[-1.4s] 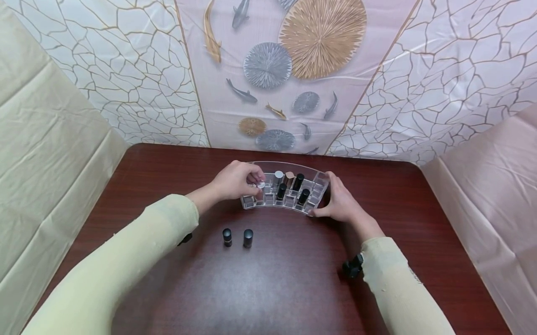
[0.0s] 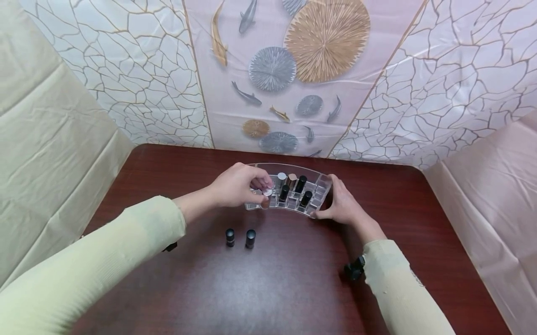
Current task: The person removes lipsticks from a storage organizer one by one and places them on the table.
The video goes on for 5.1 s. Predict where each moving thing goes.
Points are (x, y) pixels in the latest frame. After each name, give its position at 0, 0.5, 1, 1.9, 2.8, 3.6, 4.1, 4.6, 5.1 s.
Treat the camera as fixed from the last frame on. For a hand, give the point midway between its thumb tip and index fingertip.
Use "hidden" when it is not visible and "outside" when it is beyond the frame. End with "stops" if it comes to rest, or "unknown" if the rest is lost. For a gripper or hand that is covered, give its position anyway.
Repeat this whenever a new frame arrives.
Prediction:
pink lipstick with silver cap: (266, 197) (270, 208) (272, 220) (273, 232) (272, 240) stops
left hand: (274, 193) (279, 203) (280, 216) (281, 229) (278, 237) (281, 231) (281, 212) (285, 196) (286, 185)

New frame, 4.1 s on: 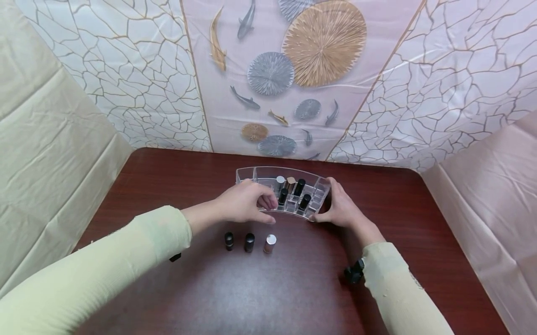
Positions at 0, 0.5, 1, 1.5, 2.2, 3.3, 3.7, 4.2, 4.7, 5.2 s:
left hand: (280, 215) (283, 199) (285, 188) (284, 183) (285, 179) (287, 181) (287, 182) (287, 181) (286, 175) (284, 175)

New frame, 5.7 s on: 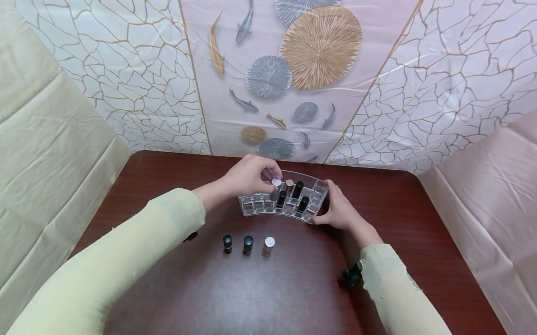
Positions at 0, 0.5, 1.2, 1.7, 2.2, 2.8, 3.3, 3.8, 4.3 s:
silver lipstick: (275, 188) (281, 203) (288, 227) (289, 242) (288, 246) stops
left hand: (283, 183) (290, 200) (297, 223) (297, 239) (296, 244) (298, 246) (298, 246) (289, 215) (267, 192)

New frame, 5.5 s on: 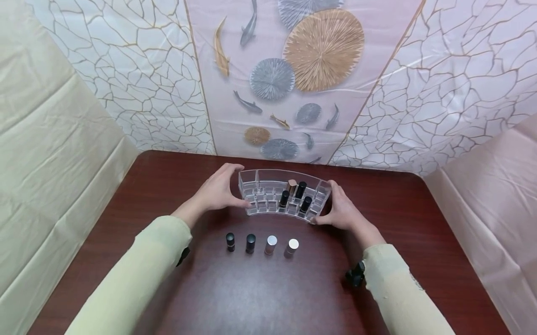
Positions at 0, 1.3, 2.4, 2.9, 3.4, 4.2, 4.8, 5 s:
right hand: (324, 200) (323, 200) (324, 199) (326, 198) (326, 197) (329, 189) (302, 181) (296, 185)

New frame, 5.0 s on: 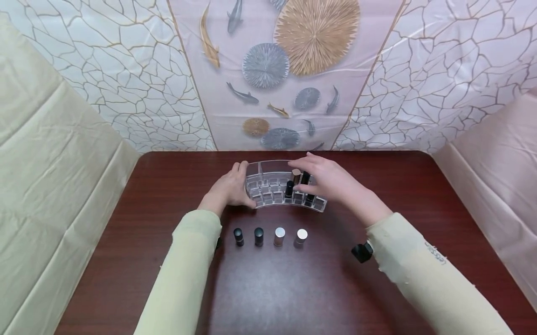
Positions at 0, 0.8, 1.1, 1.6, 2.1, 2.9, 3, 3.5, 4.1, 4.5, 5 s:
black lipstick: (289, 189) (289, 189) (289, 189) (289, 189) (288, 190) (294, 186) (297, 187) (310, 197) (320, 216) (321, 226) (321, 236)
right hand: (298, 176) (291, 184) (291, 185) (290, 186) (291, 186) (298, 181) (300, 182) (317, 193) (327, 210) (326, 221) (325, 232)

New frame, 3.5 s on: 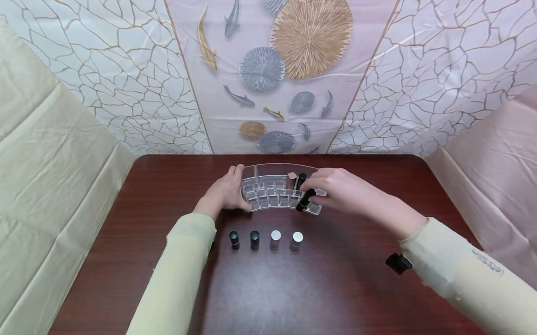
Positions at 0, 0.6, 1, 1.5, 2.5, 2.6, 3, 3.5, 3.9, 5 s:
black lipstick: (305, 199) (316, 217) (317, 228) (316, 237) stops
right hand: (312, 195) (322, 211) (321, 223) (321, 233) (319, 235) (319, 234) (317, 218) (315, 195) (311, 180) (294, 169)

